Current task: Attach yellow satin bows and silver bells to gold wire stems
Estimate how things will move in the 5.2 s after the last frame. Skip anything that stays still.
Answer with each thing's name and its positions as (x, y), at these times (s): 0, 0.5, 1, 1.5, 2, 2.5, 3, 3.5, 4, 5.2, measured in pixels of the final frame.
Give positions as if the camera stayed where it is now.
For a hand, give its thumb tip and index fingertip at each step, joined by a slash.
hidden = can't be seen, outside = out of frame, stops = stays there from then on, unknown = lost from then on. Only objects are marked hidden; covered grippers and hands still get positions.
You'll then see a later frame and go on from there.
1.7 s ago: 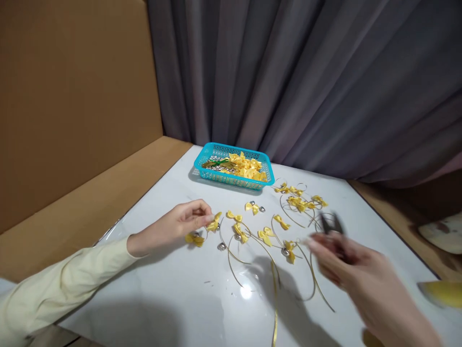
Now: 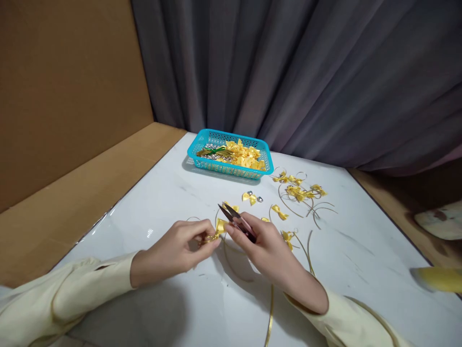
thread snips with dark blades: (238, 222) (240, 225) (236, 237) (232, 237) (227, 234) (237, 217) (235, 222) (243, 213) (232, 225) (232, 225)
yellow satin bow: (217, 230) (215, 229) (216, 227) (216, 228) (213, 225) (215, 226) (223, 244) (231, 236) (222, 238) (214, 233)
left hand: (218, 239)/(206, 250) (220, 239)/(206, 242) (220, 238)/(206, 241) (219, 240)/(205, 243) (217, 236)/(206, 242) (218, 240)/(204, 248) (224, 247)/(208, 255) (220, 224)/(221, 219) (220, 238)/(221, 244) (210, 223)/(202, 250)
right hand: (226, 225)/(244, 241) (245, 238)/(241, 221) (242, 246)/(242, 244) (234, 244)/(237, 244) (226, 243)/(227, 238) (233, 223)/(237, 214) (226, 230)/(241, 238) (230, 221)/(254, 229) (222, 228)/(239, 242) (217, 236)/(224, 248)

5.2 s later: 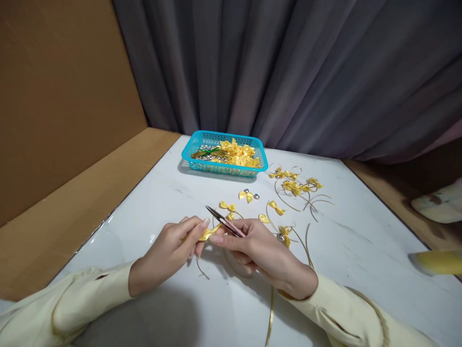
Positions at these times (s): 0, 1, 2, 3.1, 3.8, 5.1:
thread snips with dark blades: (226, 223) (222, 237) (233, 212) (233, 236) (232, 239) (232, 234)
yellow satin bow: (209, 232) (205, 239) (213, 236) (212, 240) (212, 243) (212, 233)
left hand: (206, 223)/(199, 250) (207, 239)/(209, 244) (213, 225)/(200, 248) (213, 228)/(203, 250) (214, 230)/(203, 251) (209, 224)/(210, 241)
right hand: (211, 235)/(220, 247) (217, 243)/(217, 243) (220, 216)/(225, 224) (243, 242)/(241, 237) (242, 245)/(241, 240) (235, 242)/(235, 232)

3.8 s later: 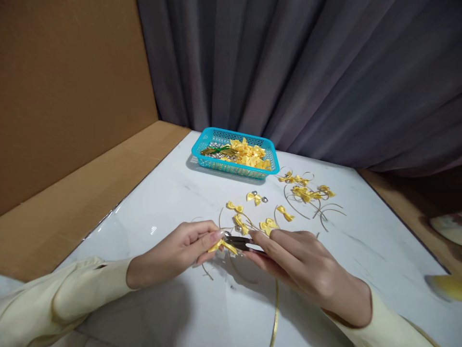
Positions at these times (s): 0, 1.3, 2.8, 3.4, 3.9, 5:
yellow satin bow: (222, 245) (222, 234) (222, 237) (222, 238) (223, 234) (225, 235)
silver bell: (226, 235) (225, 223) (225, 225) (225, 227) (226, 224) (224, 223)
left hand: (224, 231)/(212, 253) (219, 225)/(218, 242) (220, 228)/(213, 245) (222, 231)/(218, 248) (220, 226)/(223, 246) (218, 225)/(209, 242)
right hand: (255, 252)/(253, 246) (245, 247)/(246, 236) (245, 244)/(246, 230) (247, 247)/(246, 234) (250, 244)/(247, 230) (245, 242)/(246, 227)

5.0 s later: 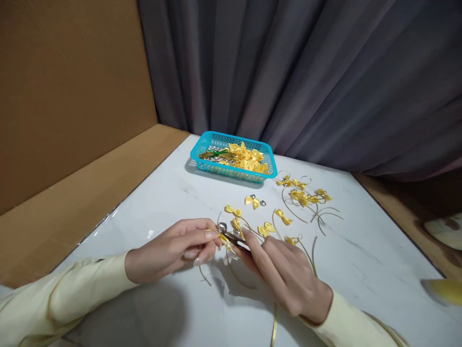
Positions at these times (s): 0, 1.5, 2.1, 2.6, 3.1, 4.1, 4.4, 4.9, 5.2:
thread snips with dark blades: (239, 242) (235, 240) (238, 240) (236, 239) (253, 227) (240, 246) (240, 247) (244, 249) (234, 254)
yellow satin bow: (222, 239) (220, 238) (221, 238) (221, 238) (220, 239) (217, 245) (217, 245) (222, 250) (225, 256)
silver bell: (222, 227) (219, 228) (219, 227) (219, 227) (219, 230) (224, 235) (225, 237) (224, 239) (224, 245)
left hand: (216, 230)/(207, 247) (216, 229)/(205, 244) (218, 228)/(204, 242) (220, 229)/(205, 242) (217, 230)/(212, 247) (218, 245)/(216, 261) (218, 246)/(214, 263) (223, 249)/(216, 262) (226, 254)/(217, 268)
right hand: (242, 246)/(243, 231) (242, 248)/(239, 232) (240, 247)/(242, 231) (242, 244)/(240, 229) (255, 237)/(254, 222) (244, 245)/(247, 266) (241, 247)/(245, 266) (240, 240)/(244, 270) (234, 245)/(240, 278)

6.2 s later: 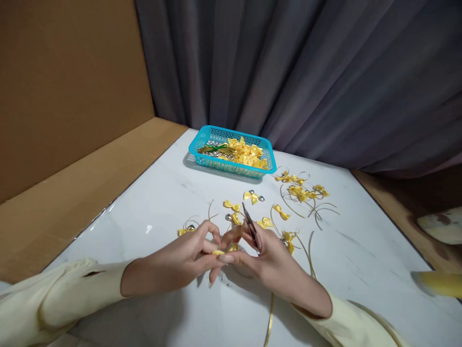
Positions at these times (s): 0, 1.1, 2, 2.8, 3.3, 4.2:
thread snips with dark blades: (251, 227) (262, 248) (262, 239) (268, 236) (250, 243) (248, 242)
yellow satin bow: (223, 252) (225, 243) (222, 240) (228, 247) (226, 257) (226, 264)
left hand: (229, 255)/(217, 252) (224, 234)/(218, 248) (218, 235)/(208, 259) (213, 253)/(220, 261) (210, 259)/(221, 276) (219, 254)/(214, 272)
right hand: (222, 252)/(232, 247) (239, 250)/(256, 260) (227, 257)/(250, 261) (239, 254)/(259, 264) (238, 265)/(238, 268) (245, 258)/(256, 262)

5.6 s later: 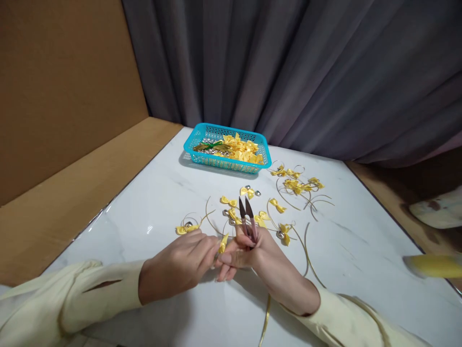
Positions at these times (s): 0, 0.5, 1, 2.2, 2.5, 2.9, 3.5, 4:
thread snips with dark blades: (248, 219) (249, 229) (244, 210) (236, 198) (233, 193) (245, 192) (235, 190) (243, 184)
yellow satin bow: (223, 245) (217, 232) (212, 223) (205, 205) (205, 208) (209, 212) (209, 234) (211, 230)
left hand: (215, 254)/(210, 262) (210, 227)/(202, 244) (207, 231)/(208, 245) (197, 205)/(196, 218) (199, 214)/(202, 225) (200, 212)/(202, 226) (213, 248)/(218, 203) (213, 220)/(209, 230)
right hand: (222, 262)/(251, 246) (217, 249)/(244, 250) (211, 232)/(244, 235) (206, 223)/(239, 220) (194, 225)/(236, 216) (203, 223)/(240, 217) (219, 229)/(240, 212) (220, 219)/(246, 210)

